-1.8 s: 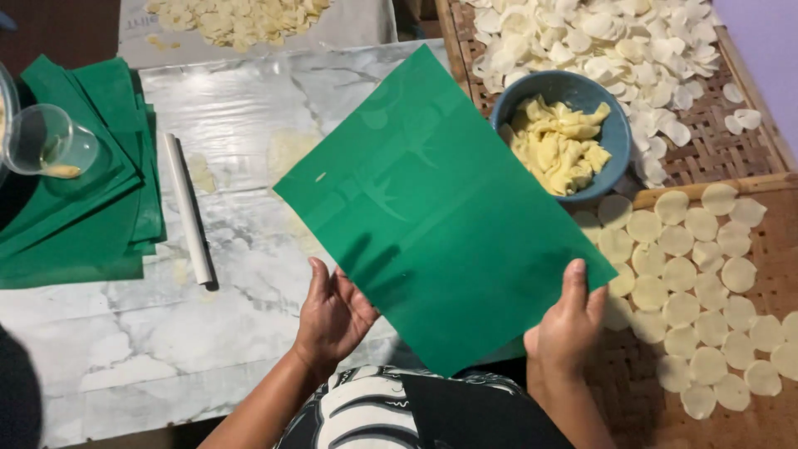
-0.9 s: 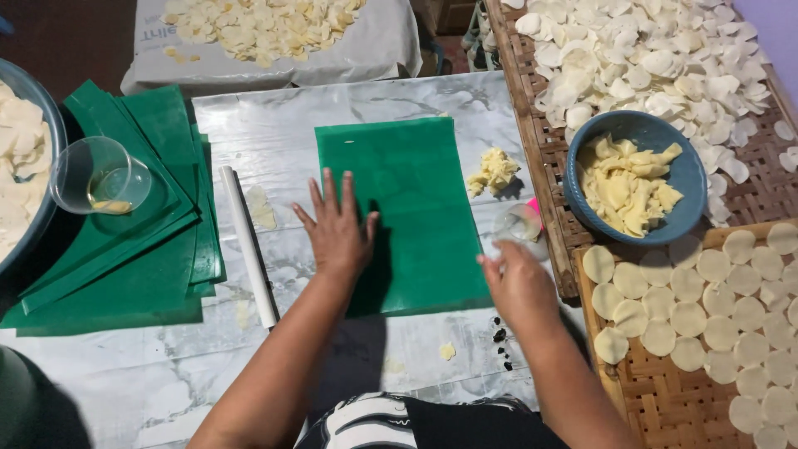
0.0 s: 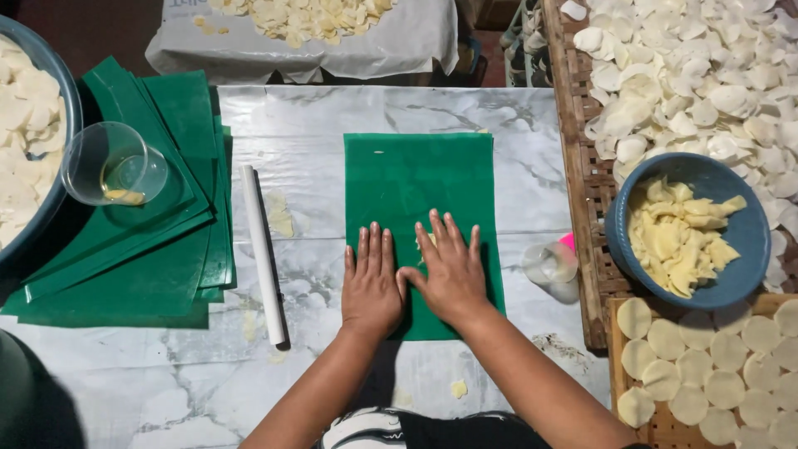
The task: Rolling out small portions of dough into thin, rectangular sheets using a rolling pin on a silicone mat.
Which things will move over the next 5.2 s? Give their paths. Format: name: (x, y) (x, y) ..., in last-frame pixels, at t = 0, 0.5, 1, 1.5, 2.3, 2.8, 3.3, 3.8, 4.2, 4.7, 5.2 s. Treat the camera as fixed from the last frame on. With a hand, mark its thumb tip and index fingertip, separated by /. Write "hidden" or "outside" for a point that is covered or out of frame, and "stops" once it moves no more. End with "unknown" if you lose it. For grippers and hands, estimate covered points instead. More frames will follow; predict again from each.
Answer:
portion of yellow dough: (428, 243) (417, 254) (434, 212) (437, 228) stops
white rolling pin: (263, 256) (263, 256) (263, 256) (288, 257) (429, 228) (429, 225) (430, 238) (428, 252) (432, 230) (430, 253) (433, 211)
left hand: (407, 271)/(387, 235) (406, 270)/(390, 234) (330, 282)/(303, 252) (279, 318)/(268, 295) (402, 218)/(395, 188) (401, 194)/(385, 163) (402, 212)/(392, 175) (397, 236)/(386, 201) (402, 217)/(397, 174) (407, 232)/(394, 197) (401, 197)/(387, 154)
right hand: (406, 264)/(416, 228) (405, 252)/(418, 215) (411, 230)/(444, 220) (531, 283)/(540, 243) (455, 206)/(471, 227) (454, 191)/(468, 218) (469, 211)/(476, 184) (456, 261)/(464, 233) (469, 211)/(489, 183) (457, 251)/(473, 217) (467, 204)/(478, 180)

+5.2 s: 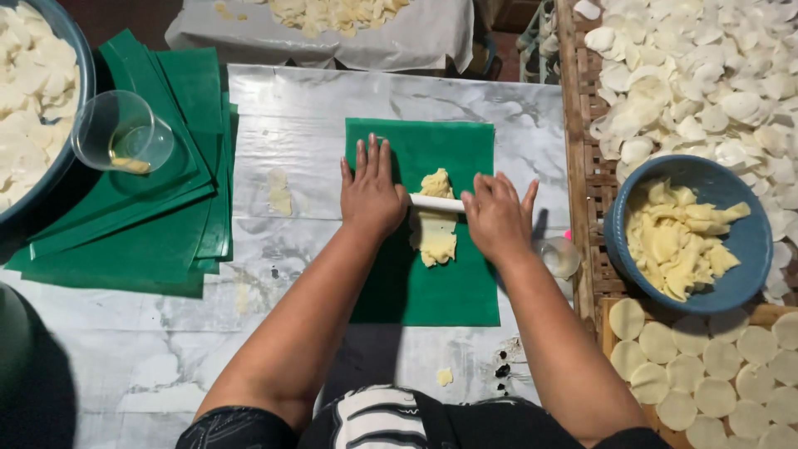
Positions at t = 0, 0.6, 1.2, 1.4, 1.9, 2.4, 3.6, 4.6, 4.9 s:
white rolling pin: (429, 202) (421, 226) (421, 233) (419, 239) (470, 177) (455, 190) (423, 230) (426, 227) (423, 243)
left hand: (397, 185)/(387, 142) (390, 213)/(380, 173) (391, 225)/(380, 189) (397, 255)/(390, 219) (418, 218)/(416, 206) (441, 266)/(434, 250) (393, 206)/(379, 172) (391, 183)/(368, 145) (387, 224)/(373, 188)
right hand: (463, 197)/(477, 174) (459, 218)/(474, 191) (451, 226)/(468, 196) (457, 252)/(464, 231) (494, 235)/(504, 222) (490, 244)/(497, 228) (449, 220)/(473, 192) (462, 181)/(486, 155) (459, 227)/(470, 197)

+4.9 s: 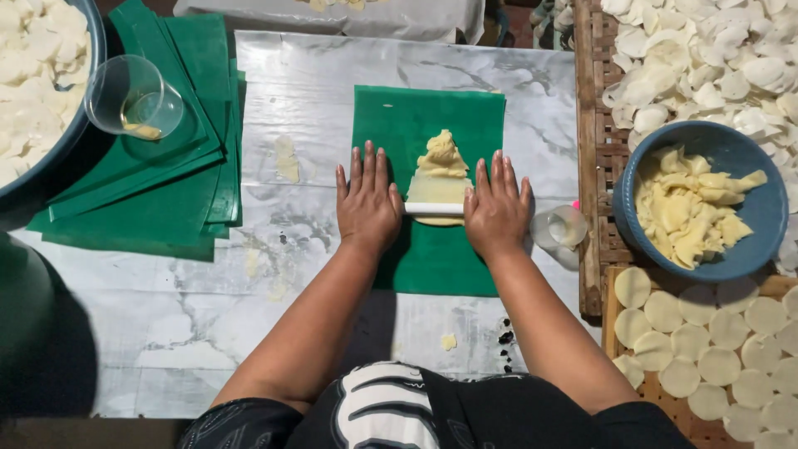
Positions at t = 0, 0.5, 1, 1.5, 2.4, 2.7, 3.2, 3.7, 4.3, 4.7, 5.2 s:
portion of yellow dough: (440, 181) (440, 181) (440, 181) (440, 181) (440, 181) (440, 181) (440, 181) (440, 181) (440, 181) (440, 181) (439, 198)
white rolling pin: (431, 208) (430, 215) (431, 194) (430, 251) (433, 176) (431, 208) (438, 174) (430, 164) (432, 159) (432, 180) (426, 219)
left hand: (396, 189)/(382, 152) (395, 197)/(381, 164) (395, 153)/(380, 116) (388, 257)/(385, 223) (402, 111)/(383, 82) (402, 189)/(388, 158) (406, 176)/(406, 160) (403, 155)/(401, 130) (409, 143)/(398, 113) (404, 186)/(403, 154) (382, 223)/(387, 211)
right hand: (467, 193)/(480, 162) (463, 201)/(481, 173) (462, 159)/(476, 128) (466, 262)/(480, 228) (465, 123)/(490, 93) (458, 195)/(474, 164) (474, 192)/(473, 165) (460, 162)/(482, 132) (454, 155)/(482, 126) (453, 180)/(480, 150) (449, 169)/(449, 162)

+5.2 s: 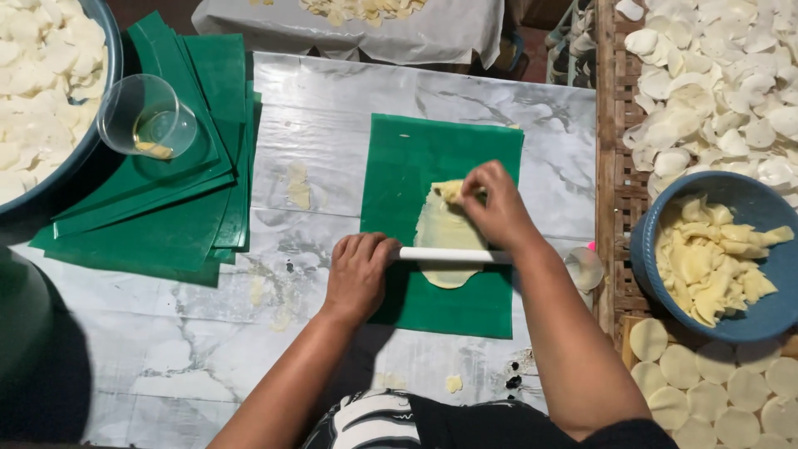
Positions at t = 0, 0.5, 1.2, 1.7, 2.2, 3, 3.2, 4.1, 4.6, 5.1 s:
white rolling pin: (436, 254) (454, 207) (450, 212) (450, 215) (447, 206) (447, 208) (448, 200) (442, 249) (441, 279) (437, 257)
left hand: (392, 256)/(397, 244) (426, 198)/(424, 175) (420, 195)/(414, 163) (422, 194)/(411, 157) (421, 171)/(407, 134) (422, 161)/(414, 126) (422, 147)/(409, 113) (415, 207)/(404, 166) (408, 284)/(404, 248) (412, 241)/(405, 208)
right hand: (463, 203)/(464, 196) (505, 194)/(511, 208) (467, 219)/(492, 200) (484, 214)/(505, 187) (473, 190)/(498, 161) (476, 178)/(498, 151) (473, 163)/(501, 134) (468, 210)/(491, 178) (469, 292)/(486, 259) (462, 245)/(484, 214)

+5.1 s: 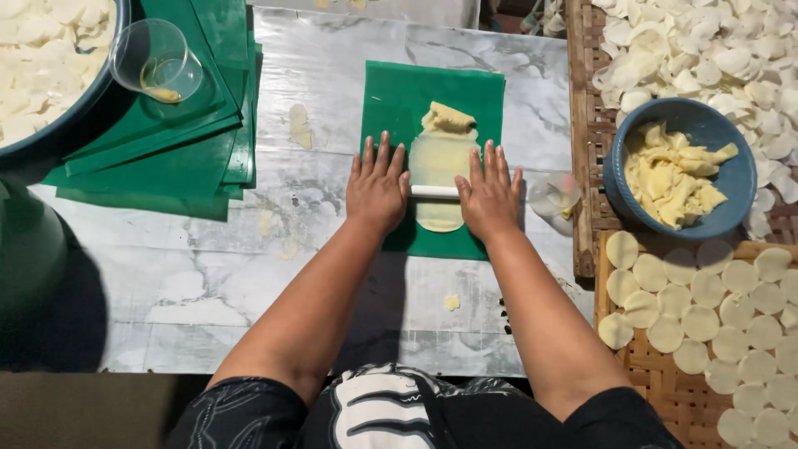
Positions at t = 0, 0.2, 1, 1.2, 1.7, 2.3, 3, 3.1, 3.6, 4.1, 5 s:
white rolling pin: (433, 191) (432, 183) (434, 221) (438, 194) (435, 141) (434, 154) (440, 107) (439, 110) (440, 109) (436, 114) (441, 125)
left hand: (409, 173)/(402, 146) (407, 157)/(400, 128) (399, 223)/(403, 206) (397, 196)/(404, 184) (407, 105)/(395, 78) (412, 148)/(405, 116) (419, 107)/(417, 106) (415, 91)/(406, 82) (413, 91)/(402, 67) (415, 109)/(407, 79) (419, 116)/(412, 89)
right hand: (455, 177)/(473, 151) (456, 159)/(475, 134) (468, 232)/(472, 207) (474, 211)/(476, 189) (458, 112)/(483, 90) (454, 151)/(475, 118) (468, 116)/(466, 105) (469, 96)/(476, 88) (468, 99)/(488, 78) (463, 112)/(488, 86) (473, 142)/(480, 106)

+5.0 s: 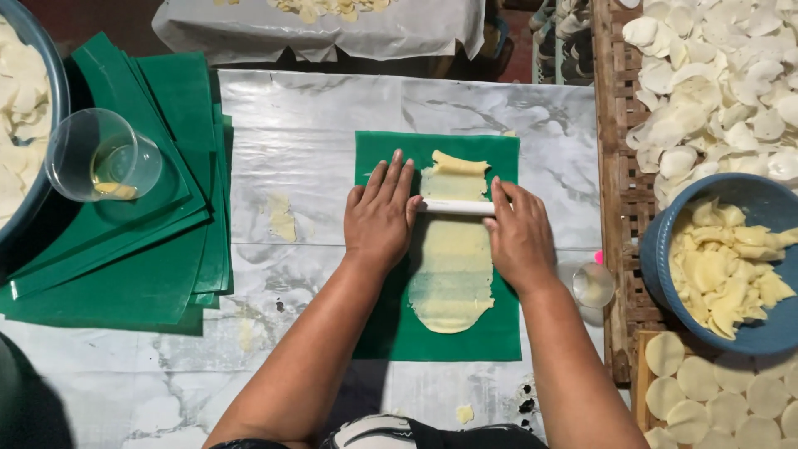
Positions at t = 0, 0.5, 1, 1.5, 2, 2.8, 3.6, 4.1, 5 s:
white rolling pin: (448, 206) (447, 190) (444, 225) (450, 177) (444, 191) (445, 182) (423, 224) (443, 182) (437, 197)
left hand: (421, 199)/(412, 164) (412, 151)/(401, 114) (411, 214)/(400, 178) (418, 113)/(401, 78) (411, 144)/(398, 112) (417, 141)/(400, 110) (410, 230)/(406, 216) (430, 181)/(423, 147) (421, 195)/(414, 157)
right hand: (485, 221)/(493, 183) (476, 151)/(496, 122) (471, 223)/(502, 189) (497, 120)/(502, 107) (480, 150)/(491, 125) (474, 150)/(497, 116) (462, 201)/(475, 205) (488, 168)/(502, 142) (473, 194)/(495, 161)

